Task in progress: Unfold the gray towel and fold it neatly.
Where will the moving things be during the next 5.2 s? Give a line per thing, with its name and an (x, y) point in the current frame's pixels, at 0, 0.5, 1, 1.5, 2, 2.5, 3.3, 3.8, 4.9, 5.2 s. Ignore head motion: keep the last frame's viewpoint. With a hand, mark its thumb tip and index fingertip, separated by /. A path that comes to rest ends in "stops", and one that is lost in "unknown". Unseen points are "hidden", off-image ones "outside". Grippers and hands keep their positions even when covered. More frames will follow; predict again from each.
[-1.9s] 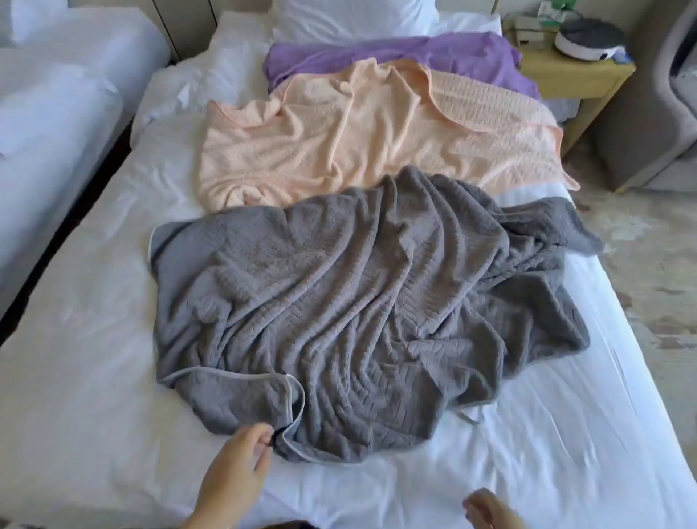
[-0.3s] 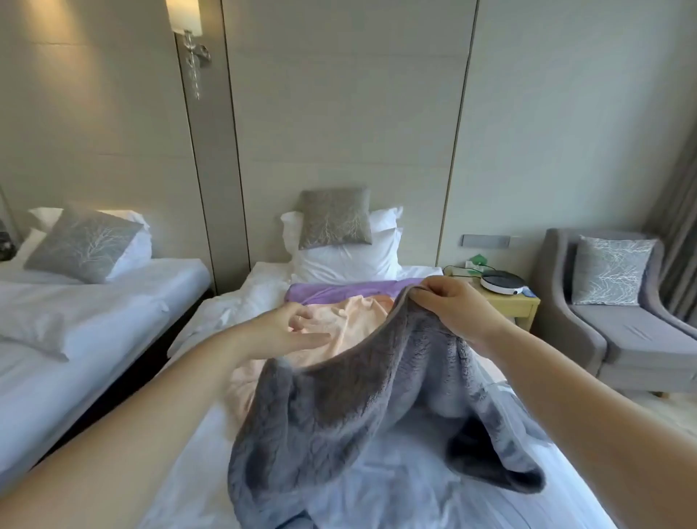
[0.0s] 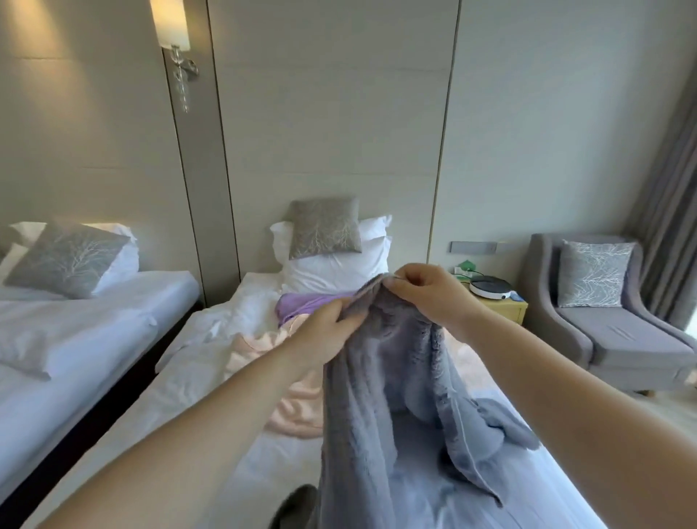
gray towel: (381, 393) (345, 373) (365, 424) (367, 424) (359, 419) (355, 379) (344, 358) (366, 395) (343, 406) (360, 409)
left hand: (366, 308)/(373, 304) (294, 247)/(293, 241) (364, 321)/(371, 319) (367, 331)/(368, 320) (346, 270)/(353, 275) (351, 206)/(359, 205) (271, 194)/(271, 207) (376, 271)/(339, 288) (344, 280)/(341, 271) (370, 280)/(365, 301)
right hand: (382, 279)/(394, 295) (409, 306)/(416, 313) (379, 342)/(384, 343) (374, 307)/(376, 308) (378, 305)/(384, 296) (345, 284)/(363, 284) (386, 277)/(378, 275) (373, 283)/(370, 278) (382, 309)/(369, 302) (387, 307)/(382, 312)

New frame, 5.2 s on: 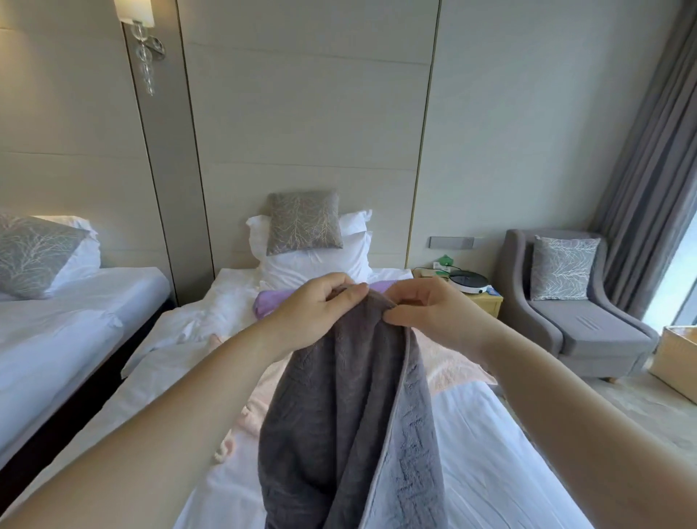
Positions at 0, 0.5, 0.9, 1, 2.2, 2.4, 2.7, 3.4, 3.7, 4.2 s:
gray towel: (351, 420) (336, 400) (331, 412) (329, 410) (344, 424) (347, 418) (366, 415) (373, 439) (398, 439) (392, 444)
left hand: (366, 284)/(359, 308) (348, 252)/(348, 260) (358, 243)/(357, 255) (360, 241)/(359, 252) (383, 295)/(383, 310) (378, 282)/(380, 291) (353, 260)/(358, 261) (394, 334)/(394, 307) (412, 335)/(409, 337) (407, 348)/(400, 342)
right hand: (384, 315)/(380, 321) (420, 308)/(421, 305) (357, 340)/(368, 343) (352, 344)/(368, 338) (400, 367)/(403, 368) (416, 362)/(446, 378) (433, 375)/(448, 372) (417, 317)/(430, 316) (415, 325)/(414, 323) (422, 341)/(408, 339)

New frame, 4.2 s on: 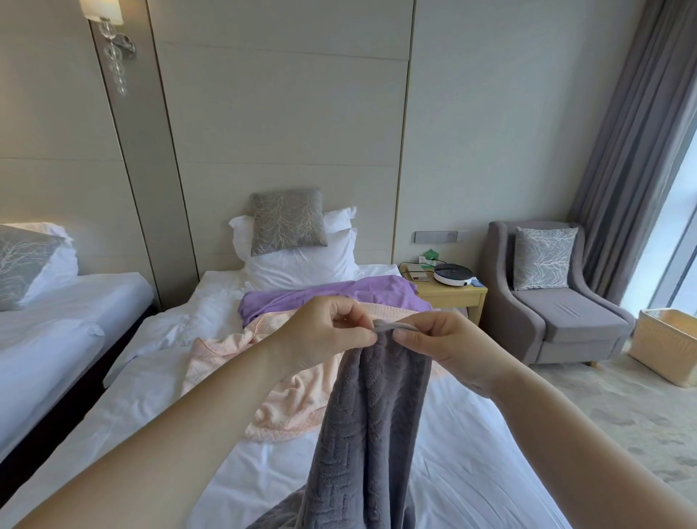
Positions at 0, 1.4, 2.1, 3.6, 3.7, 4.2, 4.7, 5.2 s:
gray towel: (365, 436) (317, 385) (350, 432) (329, 431) (335, 435) (301, 333) (293, 250) (291, 344)
left hand: (379, 342)/(372, 336) (280, 217)/(283, 187) (387, 327)/(374, 321) (228, 282)/(237, 277) (235, 295)/(240, 288) (229, 231)/(235, 228) (218, 153)/(220, 147) (230, 355)/(233, 349)
right hand: (393, 333)/(380, 332) (392, 311)/(394, 316) (369, 285)/(362, 295) (401, 367)/(408, 360) (402, 367)/(414, 371) (377, 264)/(379, 267) (372, 188)/(364, 189) (371, 361)/(372, 367)

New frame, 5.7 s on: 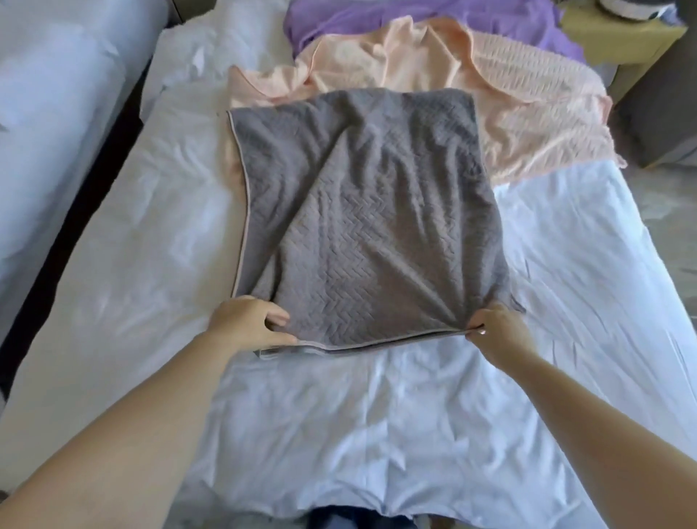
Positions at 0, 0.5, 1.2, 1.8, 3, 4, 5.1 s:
gray towel: (370, 218) (355, 227) (384, 228) (392, 227) (396, 233) (395, 258) (336, 281)
left hand: (300, 334)/(291, 311) (307, 348)/(302, 326) (458, 298)/(459, 290) (472, 292)/(459, 289) (484, 283)/(468, 279) (267, 343)/(224, 348) (180, 397)/(162, 385)
right hand: (469, 335)/(466, 332) (464, 350)/(456, 347) (453, 335)/(488, 300) (480, 315)/(484, 315) (503, 270)/(502, 270) (462, 339)/(462, 325) (264, 423)/(275, 403)

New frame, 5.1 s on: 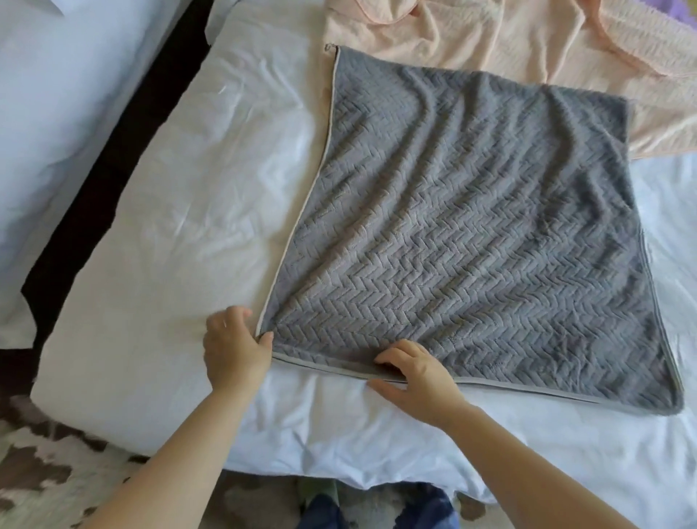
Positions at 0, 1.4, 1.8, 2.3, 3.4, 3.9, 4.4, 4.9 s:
gray towel: (474, 229) (492, 233) (473, 219) (468, 192) (498, 176) (512, 205) (522, 231) (508, 249)
left hand: (268, 337)/(248, 321) (569, 304)/(547, 277) (557, 219)/(548, 194) (549, 138)/(540, 119) (571, 160)/(568, 142) (591, 254)/(571, 232) (603, 350)/(591, 319) (458, 360)/(426, 341)
right hand: (371, 379)/(376, 359) (669, 332)/(673, 337) (642, 221)/(646, 228) (636, 112)/(635, 122) (619, 171)/(631, 160) (656, 285)/(666, 280) outside (578, 379)/(579, 349)

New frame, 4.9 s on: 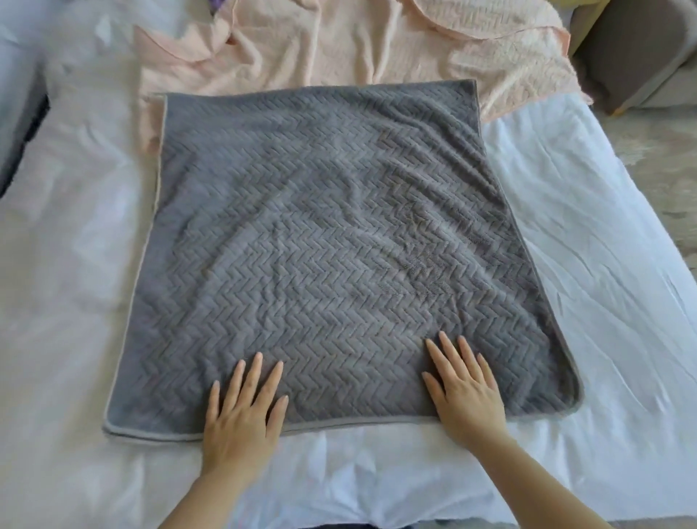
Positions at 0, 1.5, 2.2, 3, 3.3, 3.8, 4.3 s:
gray towel: (332, 256) (391, 250) (414, 247) (424, 253) (414, 270) (408, 239) (415, 216)
left hand: (283, 391)/(274, 373) (471, 321)/(472, 303) (393, 433)/(389, 381) (430, 382)/(409, 347) (398, 280)/(378, 257) (355, 142)/(317, 144) (418, 81)/(418, 78)
right hand: (428, 371)/(432, 337) (518, 337)/(501, 343) (524, 348)/(526, 356) (531, 336)/(540, 320) (486, 255)/(492, 245) (411, 179)/(419, 155) (475, 139)/(472, 141)

